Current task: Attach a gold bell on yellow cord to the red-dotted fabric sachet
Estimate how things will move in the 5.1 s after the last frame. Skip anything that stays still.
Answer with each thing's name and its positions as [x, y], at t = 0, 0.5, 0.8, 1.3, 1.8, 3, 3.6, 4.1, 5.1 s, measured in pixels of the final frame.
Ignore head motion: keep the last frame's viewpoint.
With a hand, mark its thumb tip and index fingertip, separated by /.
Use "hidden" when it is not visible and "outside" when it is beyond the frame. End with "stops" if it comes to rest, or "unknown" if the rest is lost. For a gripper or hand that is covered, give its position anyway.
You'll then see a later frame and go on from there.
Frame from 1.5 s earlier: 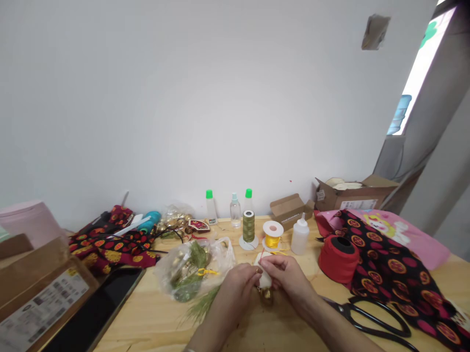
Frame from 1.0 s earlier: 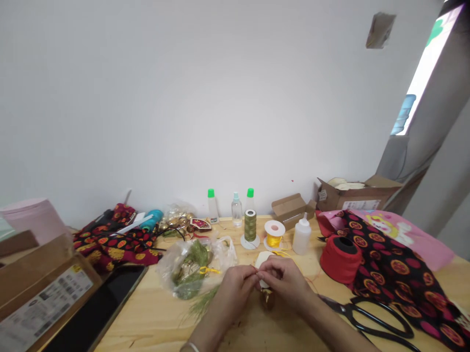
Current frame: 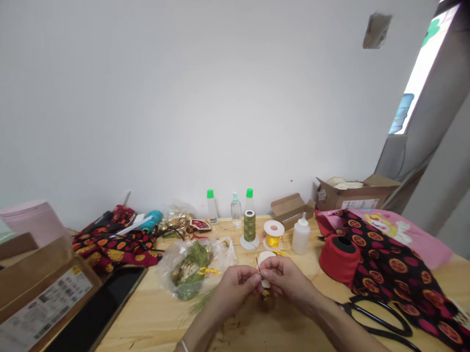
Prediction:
left hand: [264, 274]/[265, 291] [264, 269]/[265, 285] [263, 266]/[264, 282] [257, 264]/[265, 267] [259, 264]/[260, 282] [258, 264]/[262, 261] [260, 267]/[265, 259] [256, 262]/[257, 262] [253, 260]/[253, 260]
right hand: [260, 269]/[261, 274] [262, 271]/[262, 282] [264, 268]/[262, 281] [261, 266]/[255, 265] [260, 266]/[258, 271] [262, 262]/[260, 269] [261, 260]/[261, 266] [261, 262]/[259, 267] [264, 264]/[261, 270]

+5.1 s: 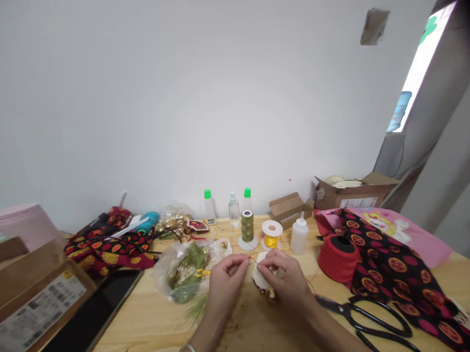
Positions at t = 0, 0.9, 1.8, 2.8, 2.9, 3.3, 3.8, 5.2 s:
gold bell on cord: [270, 293] [270, 289] [272, 298] [271, 302] [269, 305] [268, 296] stops
left hand: [251, 261]/[250, 261] [255, 266]/[254, 269] [271, 291]/[269, 293] [265, 279]/[268, 283] [261, 276]/[263, 279] [260, 278]/[258, 277] [265, 284]/[264, 286] [256, 271]/[254, 264]
right hand: [261, 265]/[258, 272] [263, 262]/[261, 262] [265, 261]/[266, 261] [269, 258]/[269, 260] [268, 259]/[269, 262] [266, 260]/[267, 263] [267, 261]/[269, 263] [265, 277]/[266, 280]

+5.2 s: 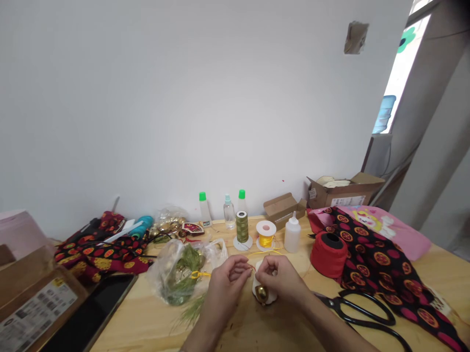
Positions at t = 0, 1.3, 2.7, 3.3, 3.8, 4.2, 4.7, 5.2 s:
left hand: [250, 270]/[248, 263] [247, 267]/[246, 264] [252, 270]/[251, 265] [256, 275]/[251, 269] [259, 281]/[253, 271] [259, 283]/[254, 272] [263, 286]/[264, 280] [263, 290]/[265, 283]
right hand: [259, 276]/[260, 279] [255, 275]/[258, 277] [251, 273]/[256, 274] [251, 271]/[251, 271] [252, 270]/[254, 272] stops

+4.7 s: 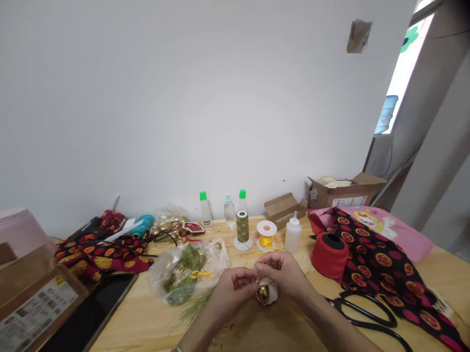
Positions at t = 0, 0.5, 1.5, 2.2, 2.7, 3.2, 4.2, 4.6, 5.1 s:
gold bell on cord: [263, 293] [265, 294] [273, 307] [272, 308] [272, 309] [273, 309] [271, 307] [266, 303] [260, 298]
left hand: [264, 286]/[265, 280] [264, 291]/[265, 283] [264, 290]/[264, 282] [258, 279]/[261, 268] [259, 277]/[261, 273] [255, 275]/[257, 272] [248, 265]/[248, 276] [267, 285]/[269, 288] [260, 313]/[263, 304]
right hand: [254, 268]/[256, 269] [255, 267]/[257, 269] [255, 267]/[257, 268] [255, 267]/[256, 268] [254, 270]/[255, 271] [254, 271]/[254, 271] [253, 271]/[255, 267] [255, 259]/[256, 256] [256, 285]/[255, 286]

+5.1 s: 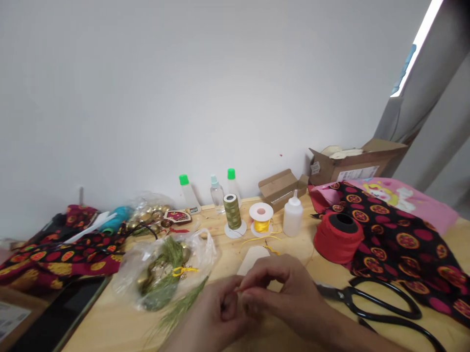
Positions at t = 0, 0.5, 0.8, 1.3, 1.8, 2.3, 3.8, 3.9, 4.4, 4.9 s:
gold bell on cord: [250, 305] [255, 308] [245, 306] [241, 321] [243, 316] [243, 319] [242, 316] [241, 318] [222, 304] [237, 303]
left hand: [251, 319]/[256, 305] [244, 312]/[249, 307] [249, 317]/[255, 311] [239, 289]/[242, 279] [242, 290]/[247, 291] [242, 290]/[249, 294] [233, 280]/[239, 292] [233, 278]/[237, 291] [222, 275]/[222, 282] [213, 270]/[210, 282]
right hand: [243, 294]/[242, 296] [243, 284]/[243, 288] [244, 278]/[243, 276] [235, 273]/[236, 263] [230, 270]/[233, 259] [230, 273]/[232, 262] [231, 277]/[231, 262] [231, 275]/[232, 260] [241, 264]/[244, 254] [254, 261]/[255, 246]

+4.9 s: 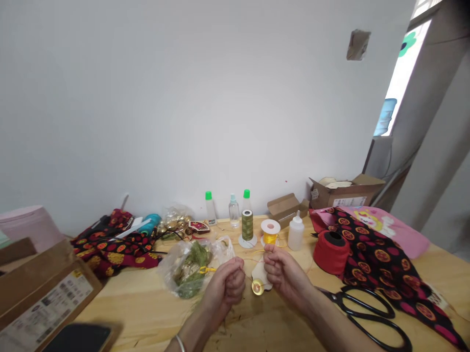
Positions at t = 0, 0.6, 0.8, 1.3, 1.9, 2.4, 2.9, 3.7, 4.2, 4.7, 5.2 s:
gold bell on cord: [257, 287] [263, 298] [264, 298] [264, 299] [263, 296] stops
small gold bead: hidden hidden hidden [235, 279] hidden hidden [248, 267] [246, 268] [245, 269] [239, 265] [242, 274]
left hand: [240, 262]/[236, 272] [243, 259]/[241, 267] [247, 261]/[244, 269] [230, 255]/[242, 260] [237, 261]/[248, 259] [249, 271]/[249, 267] [252, 273]/[247, 267] [250, 271]/[247, 268] [245, 269]/[243, 266] [237, 266]/[236, 262] [242, 273]/[242, 269]
right hand: [269, 258]/[269, 249] [252, 266]/[249, 265] [247, 273]/[241, 277] [249, 274]/[243, 276] [248, 281]/[237, 279] [246, 267]/[243, 272] [249, 262]/[248, 266] [247, 265]/[247, 270] [249, 261]/[249, 267] [252, 258]/[254, 266] [251, 262]/[253, 266]

